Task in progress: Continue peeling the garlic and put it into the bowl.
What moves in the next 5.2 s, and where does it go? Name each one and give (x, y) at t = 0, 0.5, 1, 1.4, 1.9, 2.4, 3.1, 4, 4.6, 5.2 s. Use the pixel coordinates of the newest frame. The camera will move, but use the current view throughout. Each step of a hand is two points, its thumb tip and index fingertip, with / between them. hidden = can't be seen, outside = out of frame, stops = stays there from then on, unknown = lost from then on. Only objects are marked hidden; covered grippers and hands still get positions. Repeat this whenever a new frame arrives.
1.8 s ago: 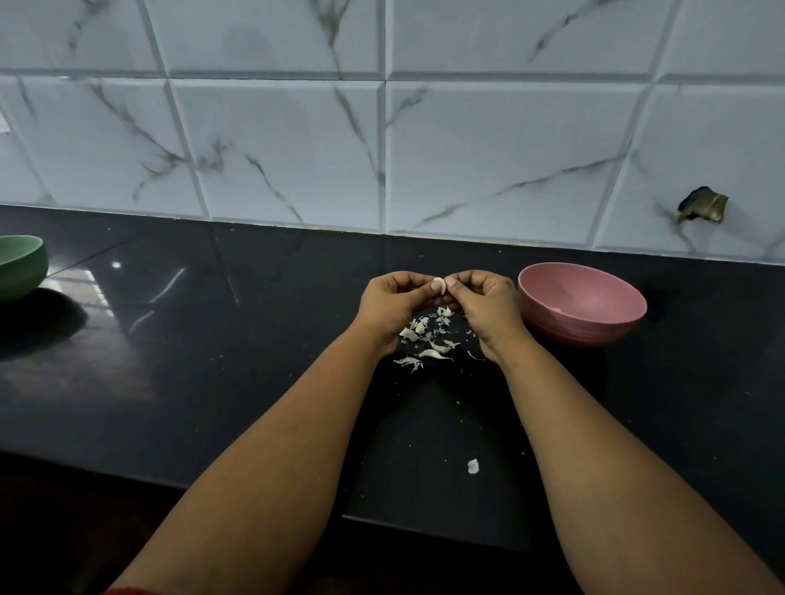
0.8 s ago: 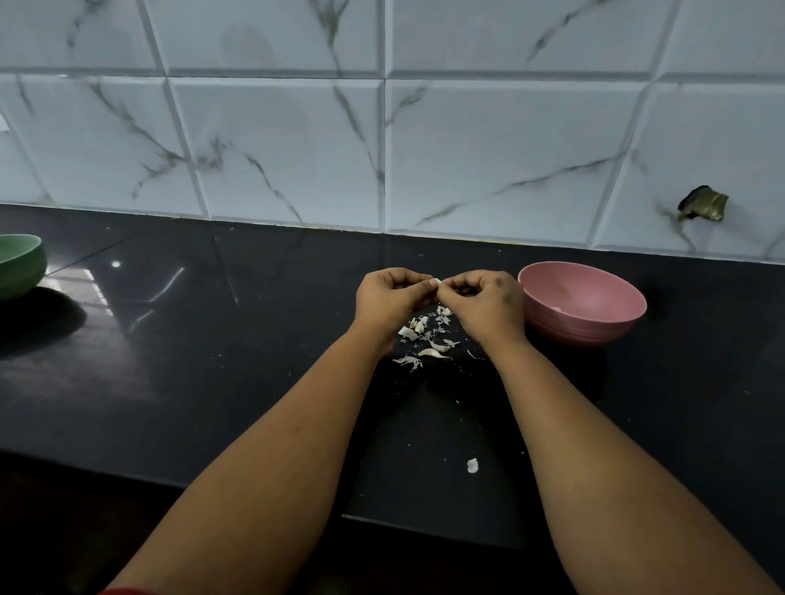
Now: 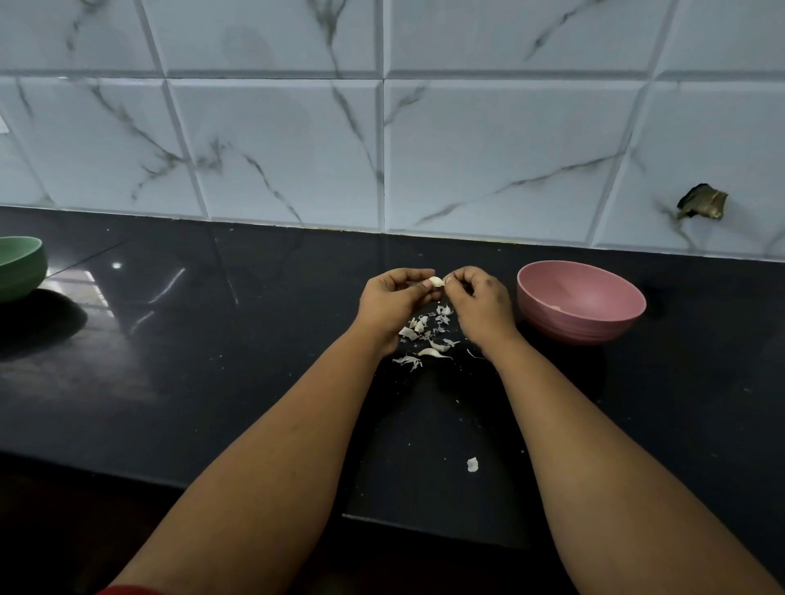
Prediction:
left hand: (432, 287)/(435, 278) (434, 282)/(434, 280) (430, 283)/(434, 283) (423, 285)/(434, 294) (425, 286)/(431, 292) (437, 290)/(435, 287) (437, 280)/(437, 280) (431, 281)/(430, 277) (432, 283)/(435, 272) (433, 281)/(438, 277)
right hand: (447, 279)/(443, 284) (439, 281)/(439, 281) (444, 285)/(450, 284) (458, 256)/(441, 287) (427, 292)/(433, 284) (436, 289)/(443, 282) (442, 277)/(446, 278) (459, 276)/(456, 273) (476, 279)/(455, 284) (437, 287)/(442, 286)

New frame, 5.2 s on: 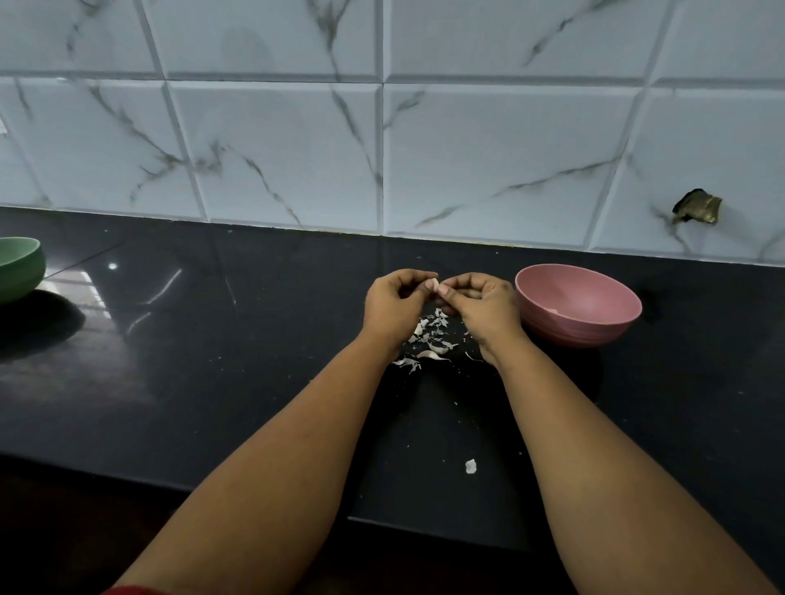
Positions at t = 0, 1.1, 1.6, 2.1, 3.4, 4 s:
left hand: (431, 283)/(437, 279) (426, 283)/(432, 279) (430, 296)/(434, 290) (424, 288)/(428, 285) (427, 285)/(425, 275) (415, 288)/(424, 290)
right hand: (436, 289)/(441, 288) (431, 284)/(434, 280) (433, 297)/(438, 298) (445, 287)/(446, 286) (438, 290)/(437, 273) (424, 294)/(425, 281)

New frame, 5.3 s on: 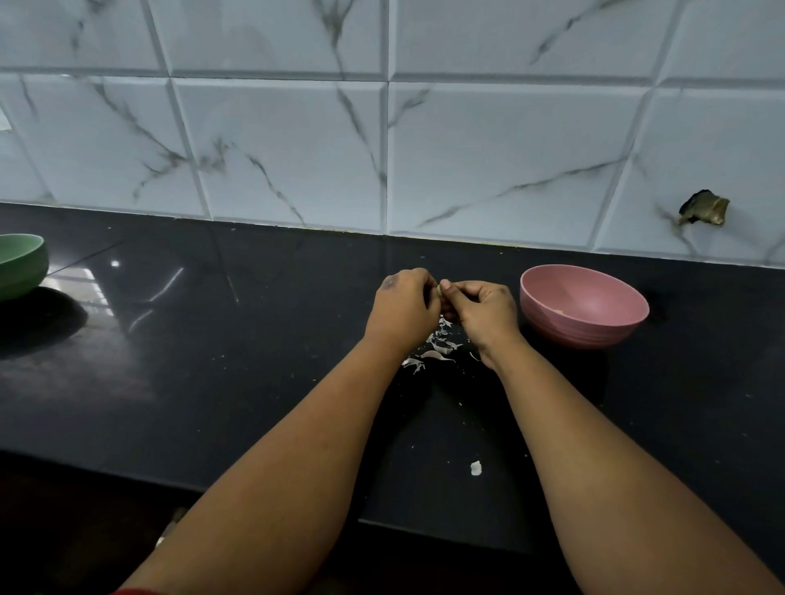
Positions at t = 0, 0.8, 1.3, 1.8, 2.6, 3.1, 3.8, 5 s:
right hand: (442, 282)/(435, 291) (452, 282)/(440, 284) (436, 286)/(431, 288) (436, 289)/(431, 279) (437, 287)/(436, 275) (435, 294)/(431, 283) (436, 300)/(431, 289) (440, 294)/(439, 283)

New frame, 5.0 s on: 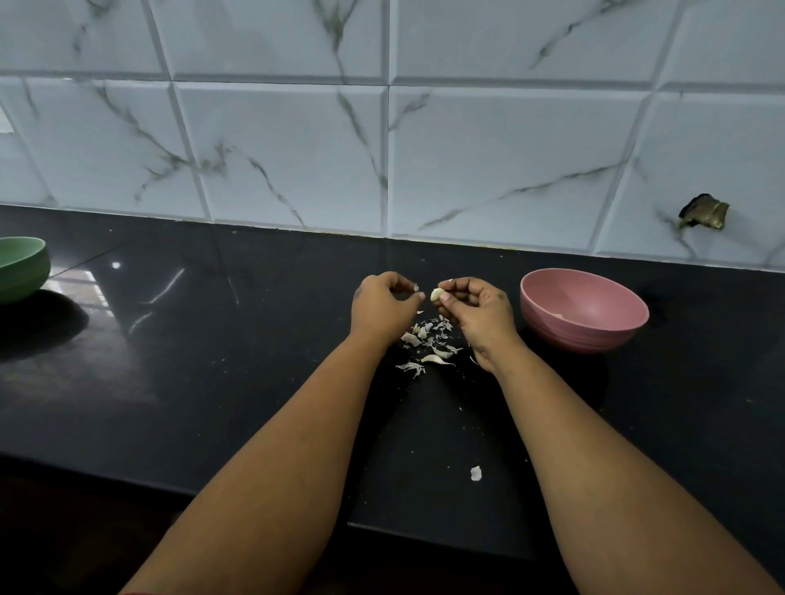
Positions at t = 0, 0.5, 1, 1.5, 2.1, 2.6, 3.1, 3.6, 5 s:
left hand: (421, 294)/(415, 297) (420, 287)/(422, 284) (422, 292)/(425, 297) (417, 289)/(423, 292) (429, 283)/(428, 290) (426, 272)/(428, 287) (424, 285)/(427, 291) (417, 278)/(425, 287) (433, 292)/(432, 296)

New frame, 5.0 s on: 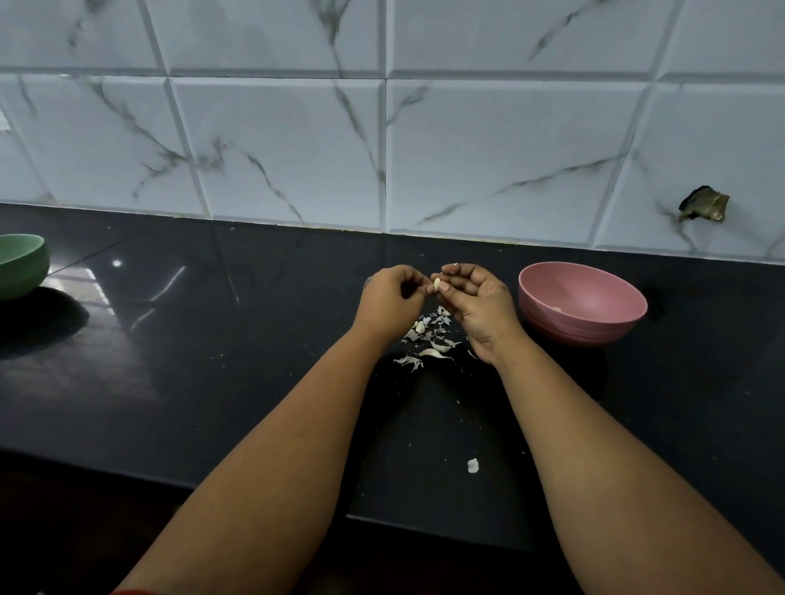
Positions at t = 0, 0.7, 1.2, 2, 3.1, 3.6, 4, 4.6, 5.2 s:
left hand: (430, 286)/(430, 289) (424, 282)/(428, 285) (420, 281)/(422, 282) (429, 301)/(427, 301) (440, 286)/(430, 284) (422, 277)/(430, 284) (434, 279)/(430, 287) (416, 272)/(418, 294) (448, 285)/(443, 278)
right hand: (437, 287)/(442, 272) (439, 284)/(443, 271) (437, 285)/(440, 272) (447, 275)/(446, 266) (433, 289)/(432, 277) (439, 284)/(435, 272) (441, 281)/(436, 273) (452, 269)/(441, 281) (458, 266)/(463, 279)

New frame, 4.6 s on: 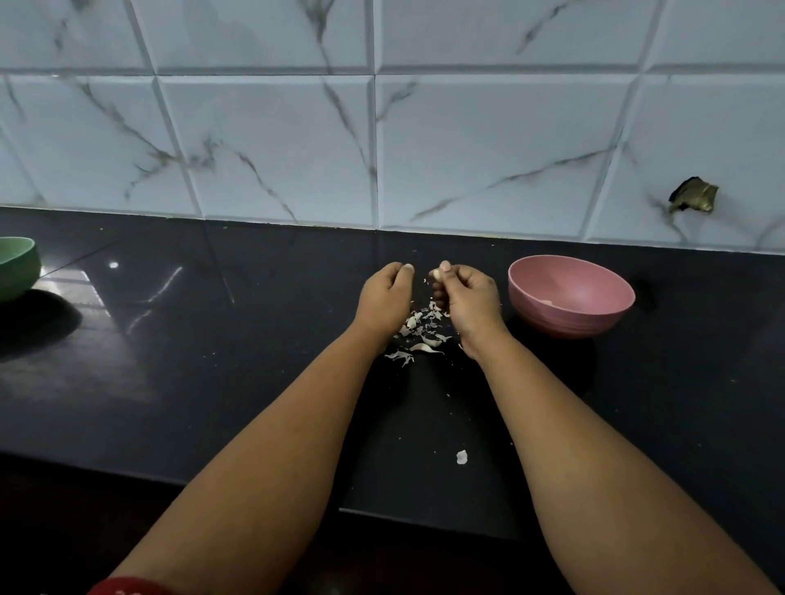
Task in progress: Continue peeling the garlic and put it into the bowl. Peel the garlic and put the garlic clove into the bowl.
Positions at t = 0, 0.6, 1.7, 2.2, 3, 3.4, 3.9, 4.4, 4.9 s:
slender curved garlic clove: (424, 348) (424, 348) (423, 344) (442, 281) (444, 295) (428, 285) (429, 271) (411, 275) (420, 280)
left hand: (406, 268)/(408, 290) (438, 280)/(433, 274) (398, 259)/(407, 297) (426, 280)/(421, 278) (430, 291)/(424, 285) (426, 285)/(423, 290) (423, 272)/(426, 290) (411, 270)/(414, 278) (418, 276)/(418, 281)
right hand: (442, 264)/(430, 276) (446, 261)/(453, 273) (423, 345)/(416, 333) (445, 282)/(441, 283) (446, 292)/(445, 288) (433, 283)/(431, 284) (430, 272)/(436, 272) (458, 293)/(460, 293) (463, 315)/(455, 310)

